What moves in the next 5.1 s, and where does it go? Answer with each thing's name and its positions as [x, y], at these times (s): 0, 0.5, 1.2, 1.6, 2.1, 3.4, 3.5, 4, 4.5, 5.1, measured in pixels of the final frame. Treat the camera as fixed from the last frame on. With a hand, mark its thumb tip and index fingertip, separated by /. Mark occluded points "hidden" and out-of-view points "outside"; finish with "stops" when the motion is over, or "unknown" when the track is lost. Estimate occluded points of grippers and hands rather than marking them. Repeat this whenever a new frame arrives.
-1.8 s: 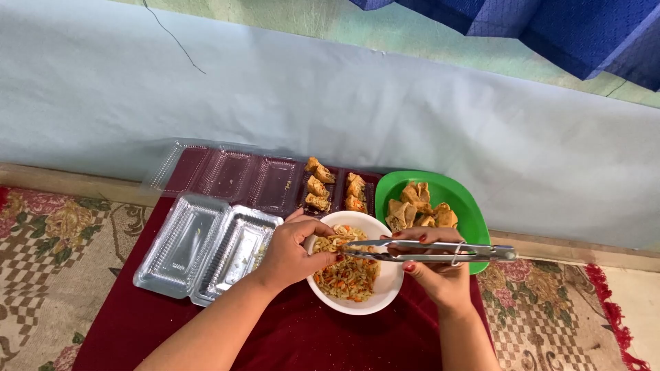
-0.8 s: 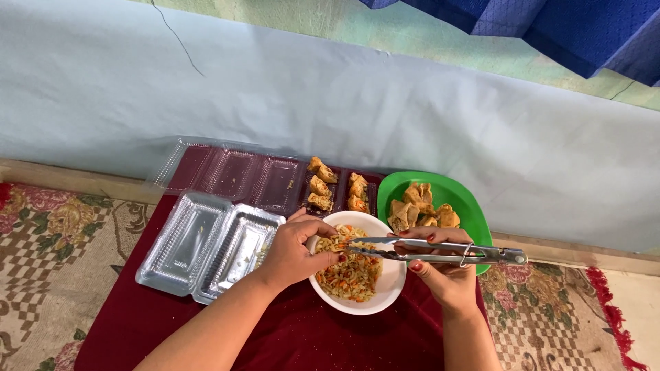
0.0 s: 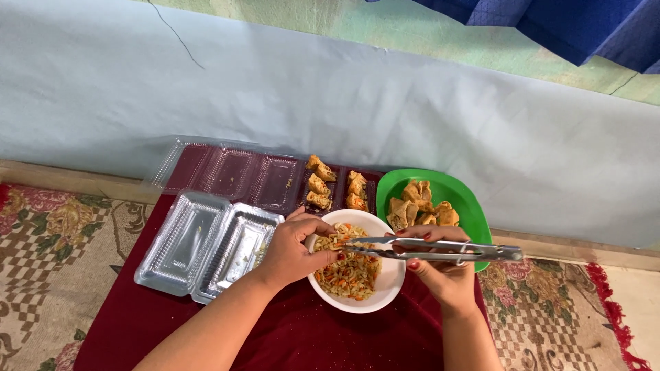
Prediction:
metal tongs: [434, 248] [429, 247] [432, 248] [438, 246] [446, 245] [410, 260] [408, 260] [459, 256] [450, 256] [448, 257]
right hand: [411, 262]/[428, 241] [407, 259]/[426, 239] [405, 259]/[423, 242] [415, 258]/[433, 237] [423, 258]/[442, 236] [382, 275]/[382, 253] [382, 275]/[381, 252] [433, 271]/[451, 248] [421, 265]/[439, 245] [418, 266]/[437, 244]

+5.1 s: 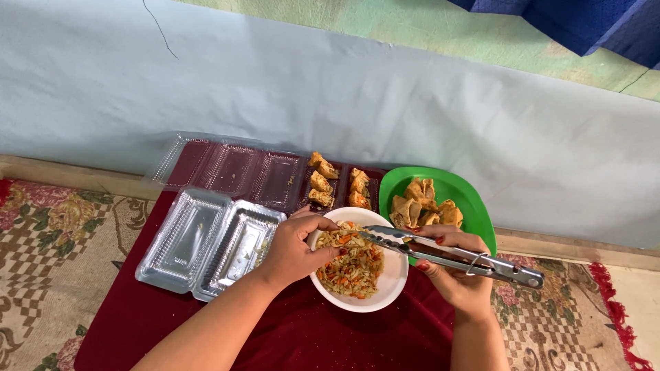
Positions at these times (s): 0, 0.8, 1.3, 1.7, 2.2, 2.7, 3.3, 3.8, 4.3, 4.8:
metal tongs: [453, 257] [447, 253] [438, 250] [440, 248] [440, 252] [450, 252] [454, 248] [480, 229] [442, 253] [438, 255]
stuffed fried tofu piece: [333, 240] [333, 240] [333, 241] [333, 241] [333, 242] [334, 239] [337, 238] [334, 225] [273, 164] [281, 161]
left hand: [339, 250]/[337, 230] [340, 251]/[337, 231] [338, 250]/[337, 230] [339, 249]/[338, 231] [338, 250]/[339, 229] [338, 251]/[337, 229] [339, 252]/[336, 229] [330, 237]/[325, 218] [272, 169]/[256, 158] [279, 165]/[271, 155]
right hand: [422, 265]/[441, 243] [421, 264]/[438, 242] [412, 261]/[432, 240] [418, 260]/[436, 240] [414, 262]/[428, 243] [425, 264]/[442, 241] [429, 260]/[451, 239] [463, 241]/[482, 220] [434, 261]/[450, 243] [428, 263]/[446, 237]

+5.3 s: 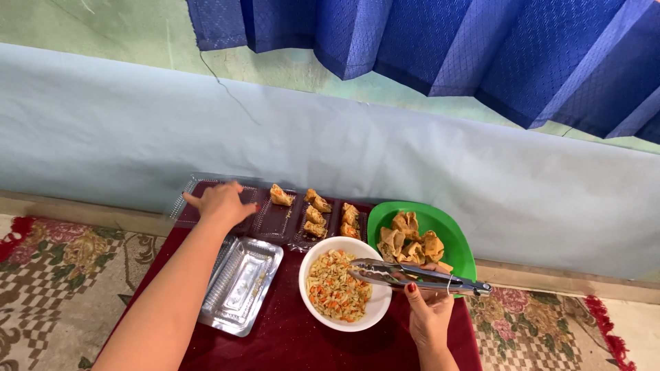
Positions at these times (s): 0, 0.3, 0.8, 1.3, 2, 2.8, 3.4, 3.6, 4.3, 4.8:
metal tongs: [419, 277] [417, 278] [415, 278] [417, 279] [421, 277] [419, 278] [421, 277] [442, 277] [451, 240] [432, 246]
stack of open clear plastic containers: [218, 278] [218, 278] [218, 278] [218, 278] [218, 278] [209, 277] [200, 278] stops
left hand: [258, 205]/[239, 193] [259, 214]/[252, 205] [257, 213]/[253, 203] [277, 222]/[283, 216] [267, 249]/[264, 252] [237, 336]/[238, 328] [254, 327]/[250, 304] [294, 286]/[275, 301] [305, 234]/[319, 241] [315, 238]/[326, 246]
right hand: [409, 285]/[420, 268] [408, 286]/[420, 269] [405, 285]/[418, 269] [405, 285]/[418, 269] [409, 285]/[422, 268] [410, 284]/[426, 269] [412, 284]/[427, 270] [430, 282]/[449, 270] [424, 246]/[444, 230] [407, 250]/[424, 239]

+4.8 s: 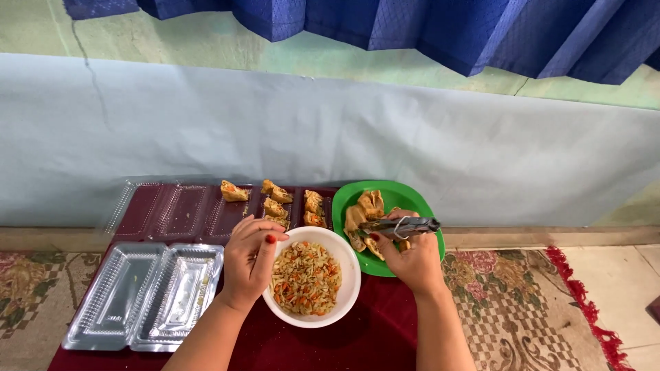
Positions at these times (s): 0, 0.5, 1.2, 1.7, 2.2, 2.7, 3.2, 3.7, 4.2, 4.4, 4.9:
metal tongs: [400, 226] [400, 236] [376, 255] [361, 256] [346, 244] [340, 270] [326, 279] [366, 247] [365, 242] [348, 241] [353, 244]
hollow fried tofu piece: [371, 233] [313, 231] [293, 232] stops
left hand: [271, 235]/[287, 241] [313, 262]/[300, 213] [292, 247]/[293, 220] [294, 249]/[294, 225] [299, 244]/[290, 222] [293, 246]/[292, 225] stops
right hand: [375, 233]/[391, 220] [379, 244]/[397, 226] [359, 277]/[364, 241] [342, 276]/[348, 248] [326, 260]/[335, 237] [326, 290]/[323, 267] [308, 296]/[302, 266] [342, 256]/[350, 242] [333, 247]/[359, 236] [331, 253]/[344, 239] [334, 254]/[350, 249]

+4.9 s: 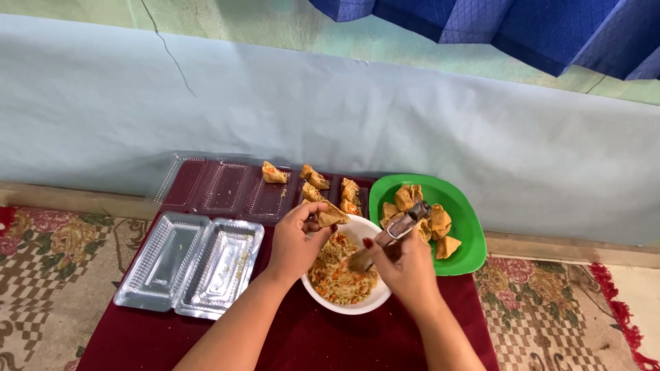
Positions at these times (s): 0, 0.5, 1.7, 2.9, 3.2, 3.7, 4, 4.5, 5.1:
metal tongs: [390, 236] [393, 238] [370, 251] [386, 238] [375, 255] [378, 266] [398, 253] [392, 257] [392, 237]
right hand: [369, 245]/[386, 241] [372, 252]/[390, 242] [342, 263]/[362, 244] [363, 248]/[382, 230] [353, 268]/[359, 249] [363, 284]/[358, 253] [375, 270]/[386, 245] [369, 271]/[367, 245] [378, 242]/[391, 225]

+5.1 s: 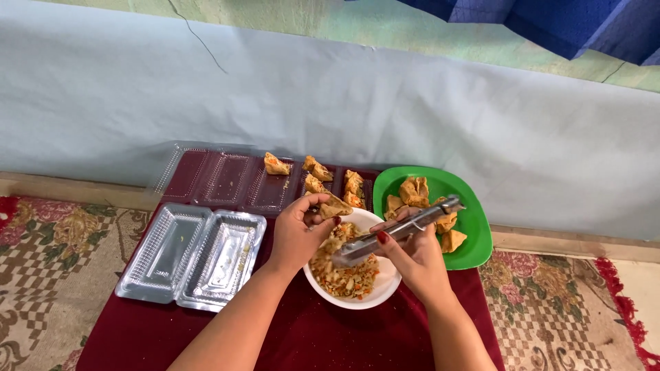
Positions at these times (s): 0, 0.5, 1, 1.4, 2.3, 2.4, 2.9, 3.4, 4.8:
metal tongs: [396, 231] [410, 239] [416, 229] [444, 232] [448, 238] [446, 239] [433, 239] [418, 245] [444, 238]
hollow fried tofu piece: [334, 207] [334, 209] [332, 208] [336, 212] [339, 218] [339, 217] [338, 217] [334, 211] [343, 225]
left hand: [333, 223]/[325, 203] [336, 222]/[331, 199] [335, 225]/[329, 191] [337, 230]/[332, 193] [343, 235]/[343, 202] [343, 234]/[343, 201] [340, 237]/[344, 203] [333, 230]/[331, 189] [344, 243]/[340, 211]
right hand: [382, 236]/[395, 218] [388, 255]/[397, 227] [400, 243]/[404, 222] [414, 237]/[445, 220] [426, 240]/[455, 233] [426, 242]/[452, 231] [406, 239]/[435, 228] [398, 258]/[406, 233] [421, 236]/[450, 225]

